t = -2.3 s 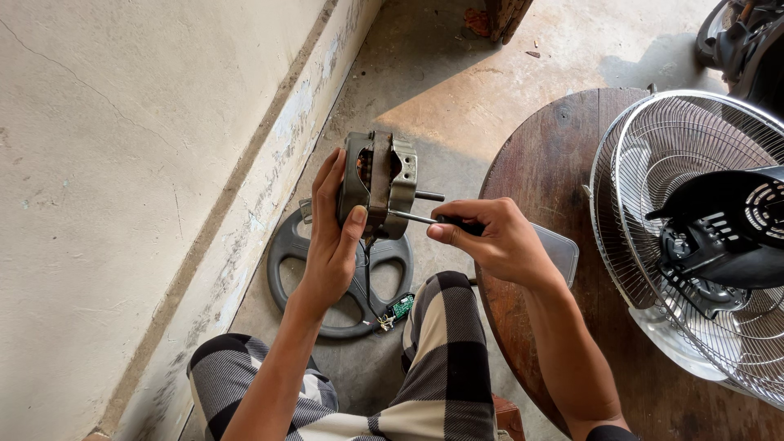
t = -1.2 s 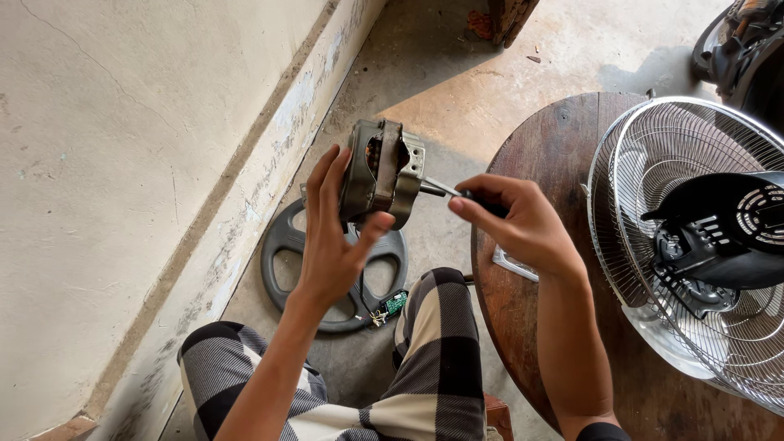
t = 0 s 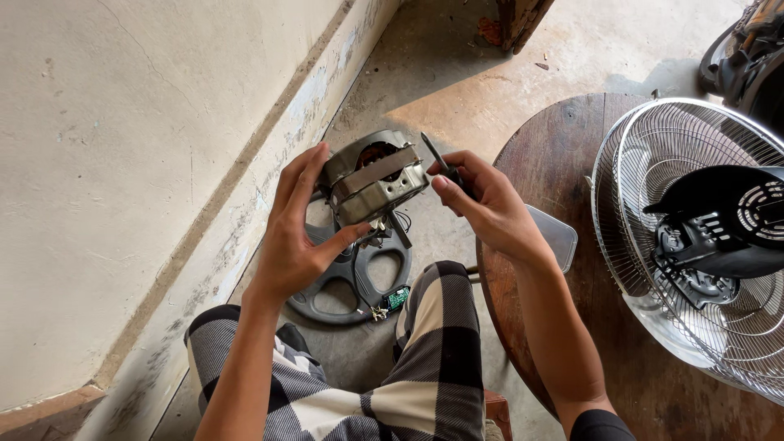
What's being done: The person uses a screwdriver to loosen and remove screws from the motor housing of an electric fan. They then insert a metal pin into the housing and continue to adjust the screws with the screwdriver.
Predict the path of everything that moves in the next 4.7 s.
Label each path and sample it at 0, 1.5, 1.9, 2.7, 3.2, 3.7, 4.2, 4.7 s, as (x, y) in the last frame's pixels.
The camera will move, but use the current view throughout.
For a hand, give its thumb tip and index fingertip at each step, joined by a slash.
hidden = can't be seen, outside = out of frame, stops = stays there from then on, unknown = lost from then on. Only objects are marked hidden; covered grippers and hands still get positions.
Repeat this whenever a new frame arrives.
metal fan motor: (375, 179) (361, 201) stops
black-handled screwdriver: (446, 168) (549, 306) (603, 321) (570, 266) (532, 251) (525, 251) (554, 256) (547, 344)
left hand: (367, 232)/(324, 147) (448, 313)/(447, 298) (495, 310)/(496, 299) (520, 259)/(527, 236) (519, 264)/(529, 239) (516, 270)/(527, 245) (517, 273)/(518, 236) (439, 365)/(436, 335)
right hand: (437, 183)/(431, 175) (534, 313)/(529, 308) (578, 305)/(575, 323) (552, 260)/(556, 250) (534, 254)/(527, 242) (531, 256)/(527, 247) (544, 257)/(549, 248) (522, 325)/(512, 322)

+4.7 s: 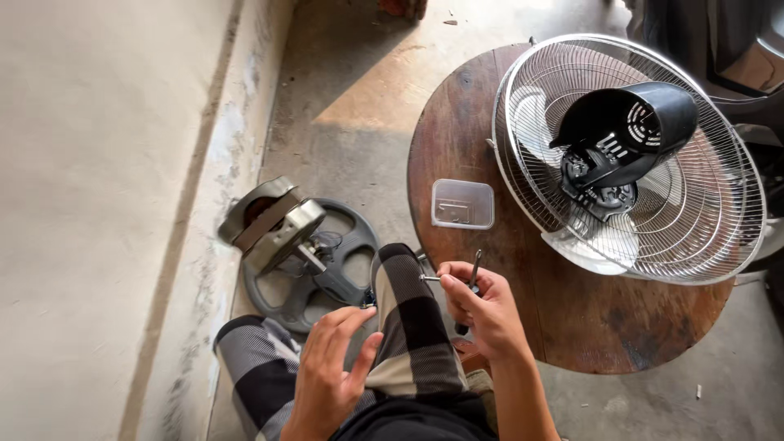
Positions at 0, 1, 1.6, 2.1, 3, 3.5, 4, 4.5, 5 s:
black-handled screwdriver: (470, 288) (400, 390) (409, 400) (397, 369) (394, 350) (386, 345) (381, 358) (389, 360) (387, 373)
long metal screw: (431, 278) (361, 417) (363, 431) (347, 397) (334, 376) (327, 371) (329, 379) (333, 382) (337, 388)
left hand: (377, 336)/(367, 311) outside/(345, 426) outside/(355, 436) (346, 413)/(341, 395) (338, 395)/(318, 377) (321, 391)/(308, 372) (315, 370)/(314, 374) (317, 397)/(318, 384) (318, 386)/(326, 391)
right hand: (446, 278)/(439, 278) (375, 399)/(365, 398) (378, 417)/(371, 407) (368, 385)/(361, 376) (355, 366)/(352, 351) (350, 366)/(348, 351) (344, 382)/(345, 368) (352, 382)/(353, 368) (351, 392)/(349, 382)

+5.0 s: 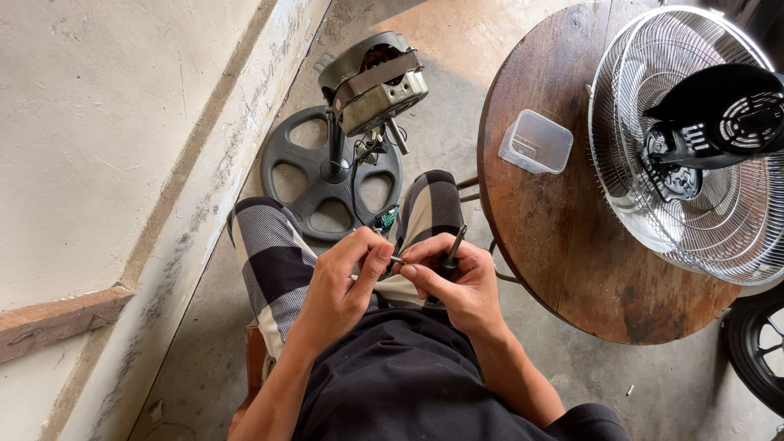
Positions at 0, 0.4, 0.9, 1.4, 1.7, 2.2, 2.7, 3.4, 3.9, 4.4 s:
metal fan motor: (374, 82) (374, 82) (374, 82) (374, 82) (374, 82) (374, 82) (374, 82) (374, 82) (363, 51) (367, 57)
black-handled screwdriver: (450, 260) (455, 260) (453, 266) (446, 284) (451, 290) (460, 281) (450, 291) (434, 225) (402, 158) (402, 150)
long metal screw: (398, 260) (399, 258) (400, 263) (396, 272) (402, 273) (411, 273) (399, 275) (392, 211) (365, 140) (370, 130)
left hand: (384, 250)/(385, 262) (392, 267)/(392, 255) (388, 254)/(384, 266) (388, 248)/(373, 275) (397, 256)/(400, 274) (401, 274)/(400, 279) (379, 251)/(384, 283) (305, 154)/(313, 153) (317, 78)/(332, 79) (329, 103)/(337, 89)
right hand: (410, 268)/(410, 258) (415, 268)/(417, 257) (412, 274)/(414, 263) (407, 281)/(408, 272) (411, 284)/(414, 276) (423, 280)/(424, 269) (414, 286)/(416, 277) (403, 221)/(405, 210) (372, 152)/(376, 144) (377, 140)/(381, 132)

